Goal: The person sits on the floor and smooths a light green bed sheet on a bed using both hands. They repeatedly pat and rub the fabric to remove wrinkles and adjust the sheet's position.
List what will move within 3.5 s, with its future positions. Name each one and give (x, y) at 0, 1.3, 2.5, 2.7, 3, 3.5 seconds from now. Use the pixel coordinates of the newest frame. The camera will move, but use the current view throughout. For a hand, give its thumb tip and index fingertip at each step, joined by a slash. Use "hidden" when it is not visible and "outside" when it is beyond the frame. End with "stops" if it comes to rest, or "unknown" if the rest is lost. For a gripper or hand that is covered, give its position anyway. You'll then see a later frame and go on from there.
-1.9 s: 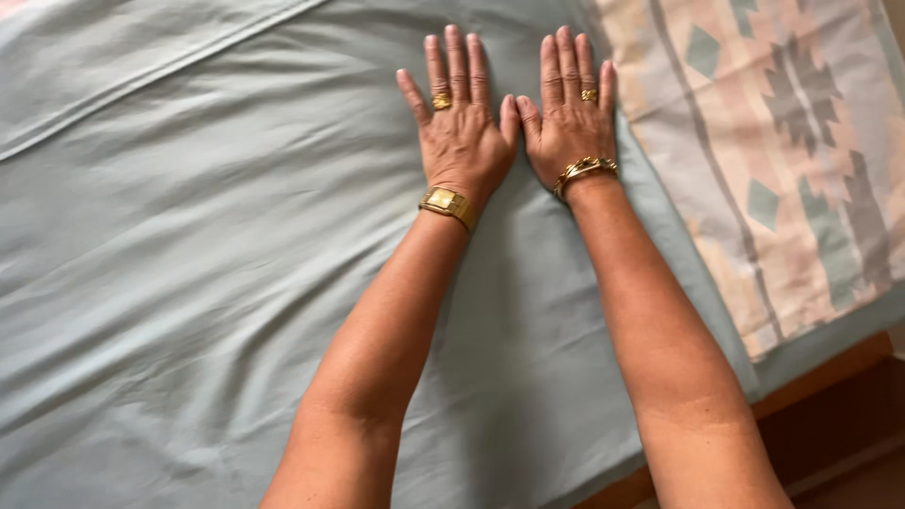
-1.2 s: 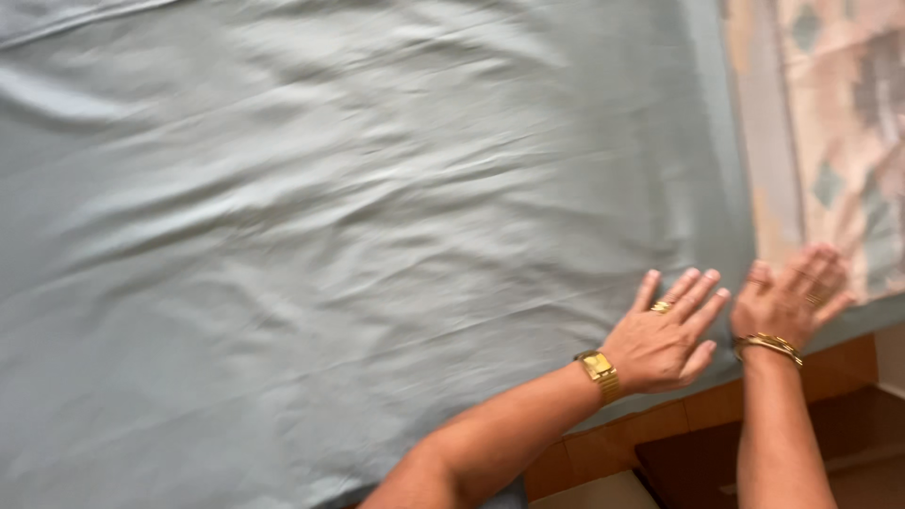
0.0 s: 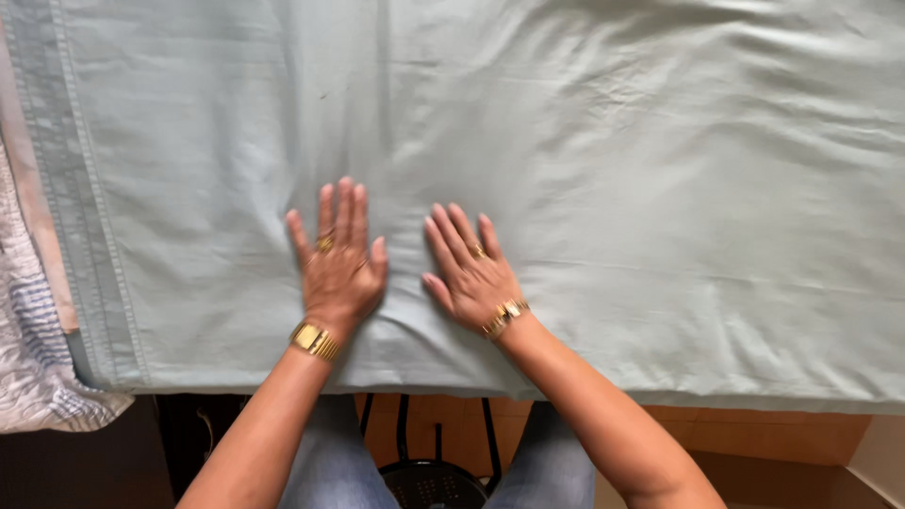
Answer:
light green bed sheet: (495, 170) (511, 281) (460, 269) (441, 237) (425, 203) (456, 235)
left hand: (383, 249)/(360, 196) (319, 316)/(276, 281) (182, 335)/(112, 316) (183, 326)/(114, 308) (190, 328)/(119, 303) (193, 319)/(119, 306)
right hand: (425, 283)/(430, 230) (678, 315)/(735, 307) (404, 447)/(422, 448) (394, 442)/(412, 438) (397, 443)/(408, 436) (416, 431)/(396, 422)

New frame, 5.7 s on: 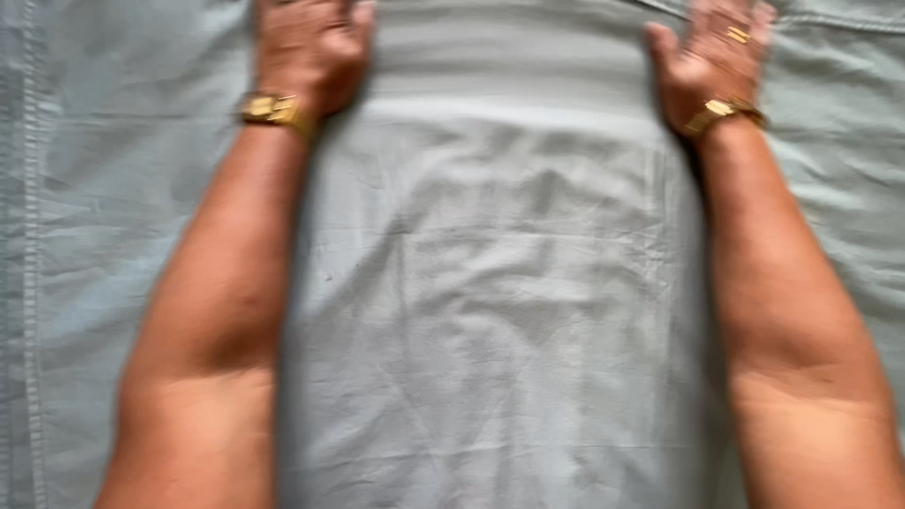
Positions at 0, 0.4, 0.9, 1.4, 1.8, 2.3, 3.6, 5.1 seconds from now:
light green bed sheet: hidden (476, 327) (544, 242) (560, 259) (595, 296) (657, 313) (711, 318) hidden

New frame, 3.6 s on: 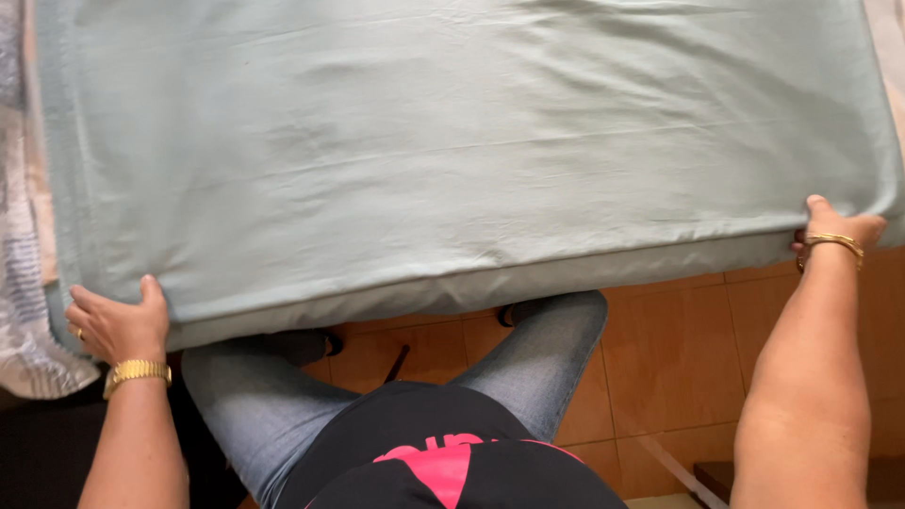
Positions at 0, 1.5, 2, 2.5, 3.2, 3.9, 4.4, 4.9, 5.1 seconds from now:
light green bed sheet: (467, 127) hidden hidden (346, 146) (402, 158) (398, 183) (365, 93) outside (379, 85)

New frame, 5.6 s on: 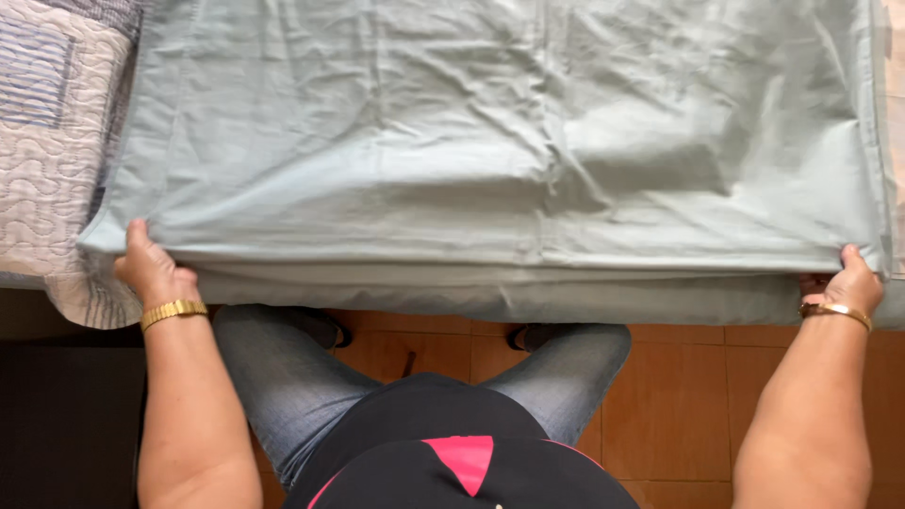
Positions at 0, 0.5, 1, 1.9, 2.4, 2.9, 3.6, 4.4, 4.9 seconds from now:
light green bed sheet: (495, 134) (503, 147) (463, 177) (446, 188) (450, 189) (439, 186) (459, 163) (439, 144) (441, 149)
left hand: (147, 225)/(139, 232) (302, 206)/(268, 171) (432, 288)/(437, 244) (344, 235)/(342, 220) (364, 233)/(354, 193) (230, 231)/(178, 199) (375, 224)/(358, 182) (431, 143)/(427, 104) (338, 140)/(326, 94)
right hand: (848, 244)/(850, 248) (875, 254)/(861, 258) (579, 220)/(613, 195) (634, 220)/(668, 205) (557, 226)/(579, 196) (628, 225)/(659, 204) (521, 221)/(535, 188) (430, 150)/(434, 112) (494, 136)/(515, 99)

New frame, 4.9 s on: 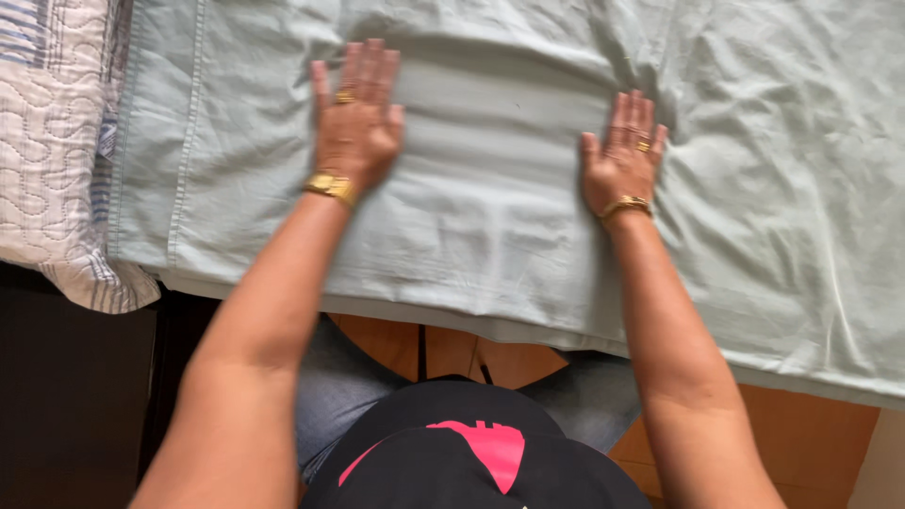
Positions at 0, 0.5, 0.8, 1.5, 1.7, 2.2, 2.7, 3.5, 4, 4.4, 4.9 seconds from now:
light green bed sheet: (523, 148) (515, 166) (525, 175) (530, 194) (516, 178) (504, 187) (529, 203) (548, 190) (518, 183) (492, 187) (519, 190)
left hand: (400, 116)/(396, 54) (225, 116)/(192, 50) (472, 198)/(466, 142) (432, 269)/(423, 223) (382, 260)/(365, 215) (239, 243)/(196, 204) (222, 244)/(177, 203) (586, 292)/(588, 237) (374, 219)/(339, 166) (237, 194)/(178, 153) (232, 192)/(174, 151)
right hand: (588, 141)/(627, 98) (747, 205)/(801, 194) (574, 213)/(622, 186) (545, 280)/(575, 250) (602, 291)/(630, 263) (482, 228)/(500, 191) (496, 235)/(526, 196) (648, 279)/(689, 256) (555, 228)/(589, 195) (363, 222)/(373, 171) (523, 289)/(549, 249)

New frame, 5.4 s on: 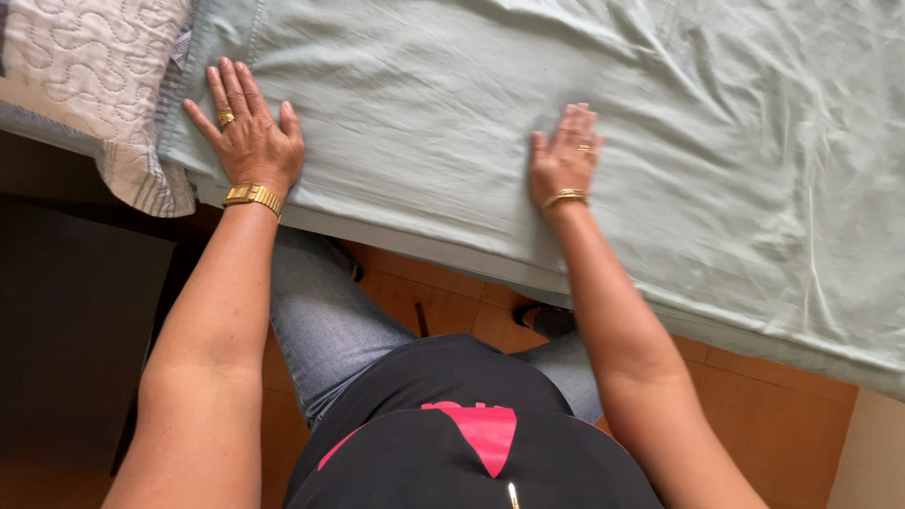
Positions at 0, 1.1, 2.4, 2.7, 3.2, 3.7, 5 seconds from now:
light green bed sheet: (566, 127) (550, 126) (589, 145) (582, 143) (567, 134) (563, 99) (558, 93)
left hand: (288, 109)/(237, 64) (367, 194)/(339, 143) (379, 114)/(341, 67) (557, 209)/(571, 167) (391, 138)/(366, 88) (508, 116)/(516, 66) (281, 11)/outside
right hand: (537, 137)/(576, 106) (605, 153)/(655, 131) (768, 261)/(806, 258) (574, 210)/(606, 183) (630, 207)/(668, 185) (508, 123)/(530, 81) (762, 176)/(799, 169)

